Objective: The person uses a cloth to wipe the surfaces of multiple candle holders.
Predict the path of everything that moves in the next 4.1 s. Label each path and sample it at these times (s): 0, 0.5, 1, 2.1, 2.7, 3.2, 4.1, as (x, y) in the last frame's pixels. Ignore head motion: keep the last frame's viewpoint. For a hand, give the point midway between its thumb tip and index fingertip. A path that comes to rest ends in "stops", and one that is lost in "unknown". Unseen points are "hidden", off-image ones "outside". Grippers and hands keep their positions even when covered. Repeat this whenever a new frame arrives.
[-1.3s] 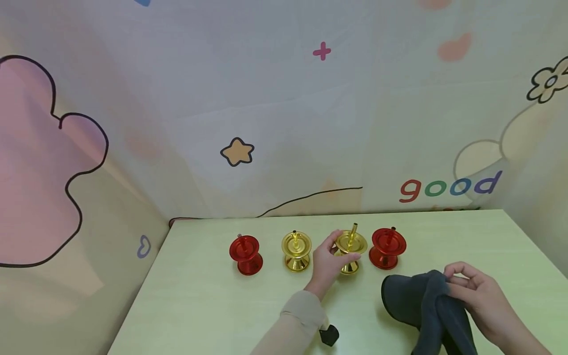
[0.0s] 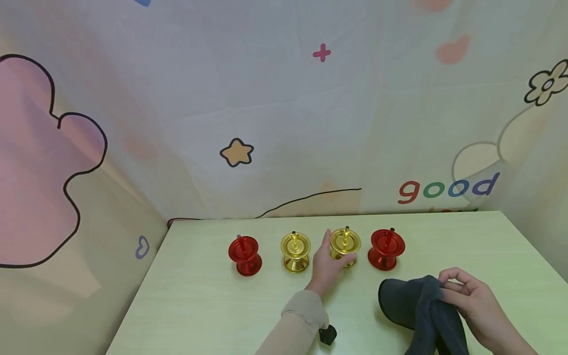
gold candle holder: (296, 251) (296, 251) (296, 251) (296, 249) (308, 252) (325, 266) (334, 268)
dark gray cloth: (426, 313) (424, 311) (422, 312) (420, 311) (419, 302) (405, 276) (367, 270)
left hand: (341, 237) (320, 259) (290, 242) (298, 239) (311, 244) (328, 258) (343, 259)
right hand: (429, 278) (426, 276) (425, 277) (421, 276) (423, 268) (413, 242) (353, 246)

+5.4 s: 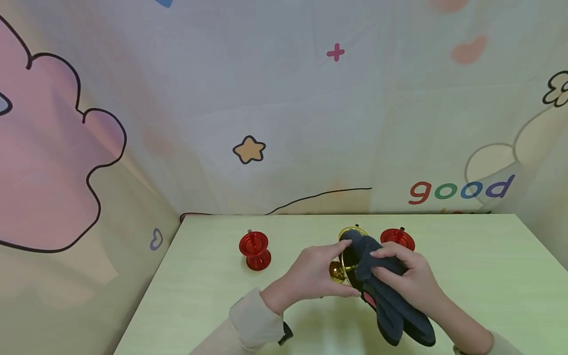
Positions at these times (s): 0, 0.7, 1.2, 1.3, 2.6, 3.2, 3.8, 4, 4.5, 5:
gold candle holder: (343, 267) (344, 267) (344, 270) (342, 272) (338, 275) (339, 269) (334, 272) (335, 274) (328, 281) (327, 271)
dark gray cloth: (382, 284) (377, 268) (388, 282) (388, 286) (387, 289) (387, 282) (387, 279) (388, 280) (382, 283) (381, 283)
left hand: (354, 261) (351, 255) (352, 257) (353, 259) (354, 265) (349, 263) (345, 263) (344, 265) (342, 272) (333, 263)
right hand: (369, 257) (356, 254) (351, 259) (354, 260) (353, 270) (352, 263) (349, 266) (350, 267) (343, 273) (355, 252)

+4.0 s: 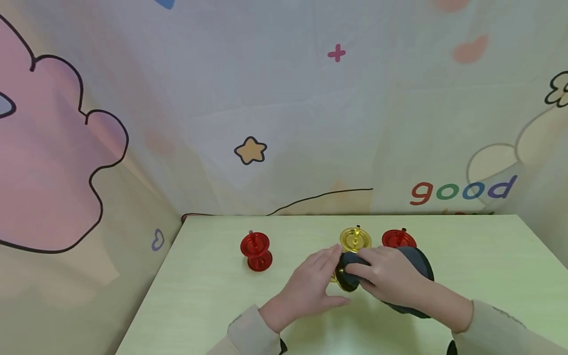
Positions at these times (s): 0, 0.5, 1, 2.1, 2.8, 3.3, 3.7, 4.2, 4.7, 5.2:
gold candle holder: (336, 275) (329, 282) (328, 271) (332, 288) (334, 287) (337, 276) (335, 281) (339, 272) stops
dark gray cloth: (390, 281) (383, 284) (383, 284) (378, 302) (378, 306) (375, 303) (379, 304) (378, 300) stops
left hand: (345, 266) (343, 273) (334, 264) (347, 278) (342, 263) (345, 265) (347, 271) (343, 261) (350, 269) (344, 263)
right hand: (351, 268) (345, 274) (356, 252) (350, 267) (354, 264) (356, 260) (354, 263) (359, 256) stops

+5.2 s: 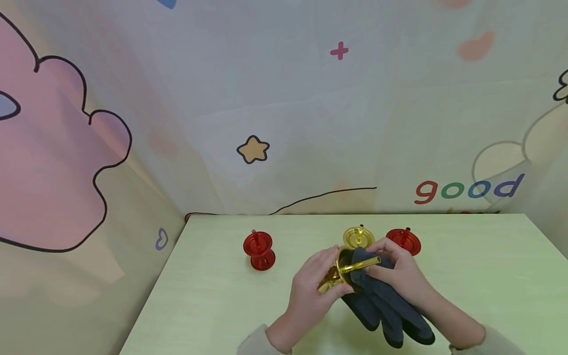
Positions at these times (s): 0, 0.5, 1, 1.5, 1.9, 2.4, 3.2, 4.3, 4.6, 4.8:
gold candle holder: (340, 271) (339, 273) (338, 277) (339, 270) (340, 284) (342, 278) (332, 270) (334, 264) (339, 272) (341, 278)
dark gray cloth: (382, 299) (381, 300) (385, 301) (381, 300) (388, 303) (384, 303) (382, 270) (355, 305) (361, 314) (362, 318)
left hand: (347, 263) (350, 267) (343, 263) (348, 264) (350, 273) (353, 272) (336, 261) (336, 250) stops
right hand: (362, 254) (360, 256) (362, 255) (362, 254) (362, 260) (361, 258) (380, 236) (348, 262) (350, 264) (352, 268)

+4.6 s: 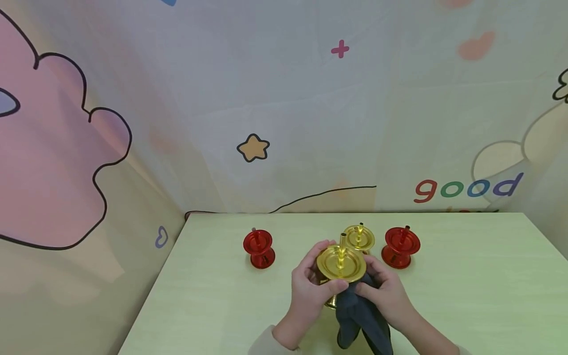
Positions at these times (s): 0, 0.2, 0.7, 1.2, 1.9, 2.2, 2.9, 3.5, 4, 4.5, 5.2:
gold candle holder: (339, 270) (341, 276) (342, 269) (343, 269) (346, 276) (347, 274) (346, 283) (345, 271) (343, 272) (345, 260) (347, 274)
dark gray cloth: (360, 312) (362, 316) (359, 310) (355, 308) (366, 313) (369, 309) (375, 314) (372, 306) (374, 301) (370, 295) (380, 301)
left hand: (338, 253) (337, 251) (338, 249) (339, 251) (335, 248) (336, 248) (340, 255) (340, 248) (338, 244) (336, 240) (337, 246)
right hand: (349, 262) (352, 266) (352, 263) (355, 267) (360, 263) (360, 260) (362, 266) (362, 258) (362, 255) (360, 249) (364, 254)

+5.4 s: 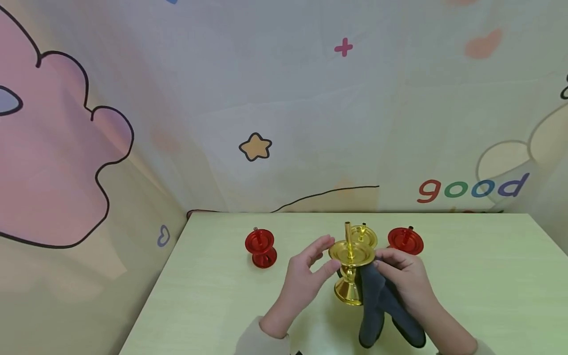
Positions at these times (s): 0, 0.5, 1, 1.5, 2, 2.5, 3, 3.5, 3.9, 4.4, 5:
gold candle holder: (350, 266) (344, 266) (334, 267) (312, 239) stops
red candle holder: (261, 248) (261, 248) (261, 248) (261, 248) (261, 248) (261, 248) (261, 248) (261, 248) (261, 248) (261, 247) (279, 255)
dark gray cloth: (382, 299) (371, 300) (378, 296) (393, 293) (398, 296) stops
left hand: (336, 243) (342, 247) (329, 247) (312, 227) (315, 225) (313, 229) (309, 234) (270, 236) (263, 235) (266, 236) (285, 244)
right hand: (368, 252) (361, 258) (369, 260) (391, 261) (396, 265) stops

